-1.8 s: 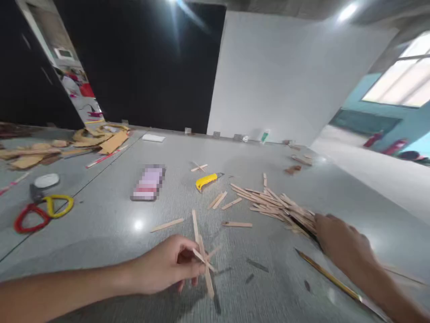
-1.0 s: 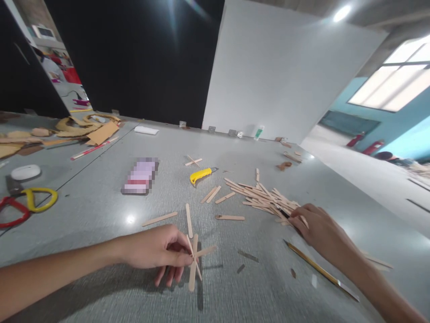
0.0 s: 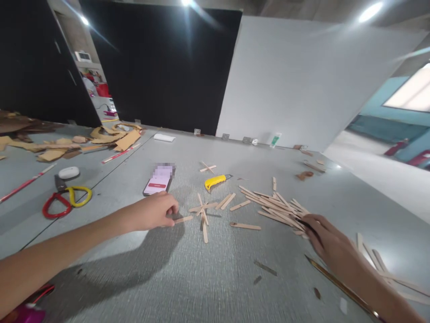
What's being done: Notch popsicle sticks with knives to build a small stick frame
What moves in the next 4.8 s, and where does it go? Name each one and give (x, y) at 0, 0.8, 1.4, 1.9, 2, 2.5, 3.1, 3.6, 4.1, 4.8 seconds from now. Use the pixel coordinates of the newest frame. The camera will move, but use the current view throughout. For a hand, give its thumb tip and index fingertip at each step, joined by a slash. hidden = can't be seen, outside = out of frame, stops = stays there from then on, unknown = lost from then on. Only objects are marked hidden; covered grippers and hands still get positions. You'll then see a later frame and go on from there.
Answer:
crossed popsicle stick frame: (203, 209) (203, 209) (203, 209) (201, 213) (202, 219) (205, 227) (193, 202) (203, 212) (207, 220) (208, 225)
black pen: (310, 231) (318, 231) (341, 222) (323, 226) (316, 229) (293, 232) (296, 230) stops
plain popsicle stick: (179, 221) (201, 270) (207, 274) stops
left hand: (191, 212)/(192, 209) (210, 259)/(209, 262) (216, 227)/(218, 221) (213, 213)/(217, 212) (213, 214)/(213, 216) (214, 220)/(216, 225) (205, 197)/(206, 198) (215, 202)/(214, 203) (216, 210)/(218, 215) (224, 218)/(221, 225)
right hand: (319, 218)/(311, 213) (325, 217)/(318, 215) (338, 208)/(341, 207) (326, 214)/(323, 212) (319, 216)/(316, 213) (303, 222)/(297, 216) (226, 162)/(227, 157) (224, 198)/(222, 194) (231, 216)/(231, 208) (226, 224)/(224, 239)

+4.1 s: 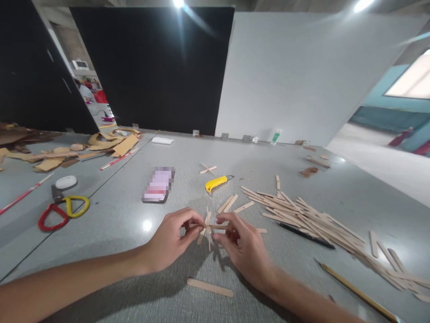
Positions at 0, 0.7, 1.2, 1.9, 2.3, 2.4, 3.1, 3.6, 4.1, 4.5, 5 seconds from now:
crossed popsicle stick frame: (208, 227) (209, 232) (208, 228) (209, 229) (213, 235) (213, 235) (209, 230) (208, 227) (213, 237) (210, 233) (211, 233)
left hand: (218, 216)/(219, 221) (226, 224)/(223, 232) (227, 219)/(224, 234) (224, 224)/(222, 235) (219, 235)/(224, 239) (217, 234)/(221, 237) (215, 228)/(217, 234) (216, 224)/(216, 234) (220, 232)/(222, 241) (218, 230)/(219, 238) (215, 228)/(219, 233)
right hand: (234, 221)/(233, 213) (228, 230)/(228, 246) (230, 231)/(226, 241) (228, 231)/(235, 236) (230, 234)/(240, 255) (229, 232)/(236, 255) (225, 234)/(229, 257) (232, 229)/(232, 231) (226, 236)/(232, 257) (226, 241)/(226, 236) (224, 235)/(236, 260)

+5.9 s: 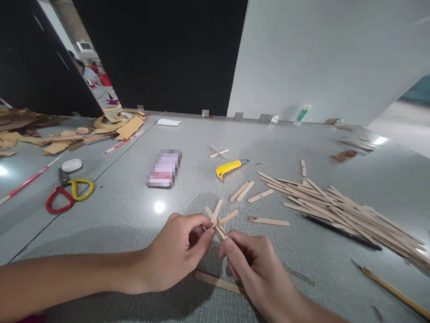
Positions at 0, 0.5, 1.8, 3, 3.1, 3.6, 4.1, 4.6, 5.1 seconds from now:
crossed popsicle stick frame: (218, 225) (218, 222) (222, 230) (220, 226) (220, 226) (224, 230) (221, 228) (223, 234) (220, 230)
left hand: (231, 220)/(228, 234) (226, 220)/(228, 226) (225, 227)/(232, 229) (239, 220)/(237, 238) (239, 223)/(239, 236) (242, 231)/(246, 237) (242, 226)/(239, 235) (237, 226)/(235, 242) (233, 225)/(232, 238)
right hand: (238, 227)/(242, 256) (248, 223)/(251, 255) (242, 236)/(245, 261) (245, 231)/(236, 231) (245, 231)/(236, 234) (244, 234)/(237, 239) (241, 228)/(244, 235) (241, 236)/(239, 236) (243, 235)/(240, 244)

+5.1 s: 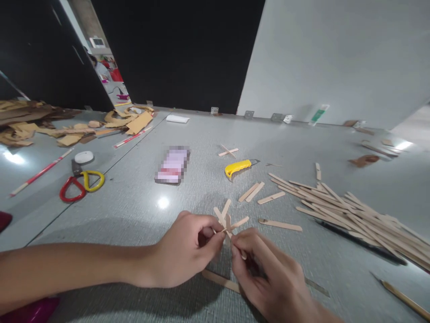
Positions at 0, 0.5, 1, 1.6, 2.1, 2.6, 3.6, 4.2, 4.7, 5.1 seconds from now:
crossed popsicle stick frame: (228, 230) (225, 227) (225, 229) (231, 229) (235, 238) (235, 250) stops
left hand: (241, 225)/(240, 238) (240, 223)/(239, 235) (241, 222)/(239, 237) (243, 223)/(240, 237) (247, 231)/(242, 244) (250, 225)/(254, 228) (243, 237)/(246, 241) (242, 238)/(247, 242) (243, 239)/(247, 245) (241, 233)/(248, 245)
right hand: (252, 237)/(249, 246) (251, 234)/(245, 243) (251, 233)/(246, 244) (250, 231)/(248, 244) (266, 212)/(272, 216) (252, 223)/(252, 243) (253, 232)/(251, 246) (258, 237)/(254, 248) (258, 232)/(254, 242) (256, 235)/(253, 246)

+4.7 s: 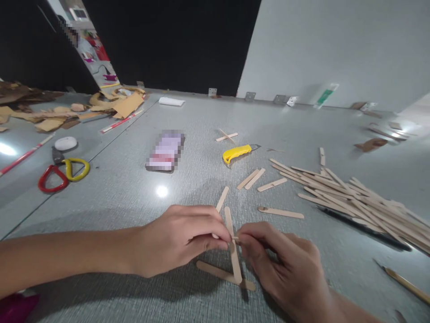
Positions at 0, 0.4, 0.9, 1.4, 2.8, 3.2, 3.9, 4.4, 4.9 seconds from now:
crossed popsicle stick frame: (232, 241) (230, 243) (230, 244) (233, 242) (226, 226) (230, 223) (226, 223) (231, 229) (236, 234)
left hand: (241, 231)/(246, 237) (238, 225)/(246, 237) (239, 221)/(242, 235) (240, 232)/(246, 235) (235, 219)/(242, 217) (237, 217)/(243, 210) (252, 220)/(249, 209) (252, 226)/(247, 218) (254, 228)/(237, 206)
right hand: (258, 223)/(253, 233) (256, 226)/(252, 237) (255, 221)/(252, 236) (257, 219)/(254, 232) (248, 227)/(244, 247) (245, 224)/(245, 243) (254, 218)/(242, 220) (256, 226)/(249, 227) (254, 229)/(254, 236)

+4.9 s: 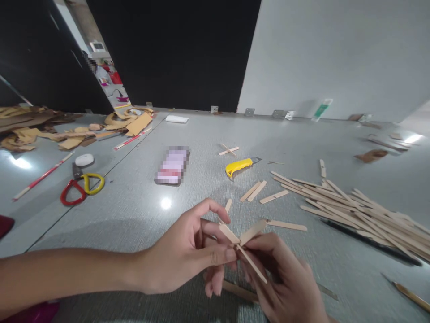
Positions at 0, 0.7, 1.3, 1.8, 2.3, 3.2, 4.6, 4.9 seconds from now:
crossed popsicle stick frame: (239, 244) (235, 232) (233, 228) (233, 234) (236, 238) (229, 227) (227, 226) (225, 223)
left hand: (255, 237)/(240, 216) (252, 230)/(244, 215) (249, 223)/(240, 207) (246, 231)/(242, 221) (243, 237)/(243, 216) (245, 221)/(238, 195) (235, 221)/(236, 204) (230, 216)/(233, 209)
right hand: (257, 239)/(257, 246) (257, 233)/(255, 234) (258, 234)/(253, 235) (261, 240)/(253, 247) unknown

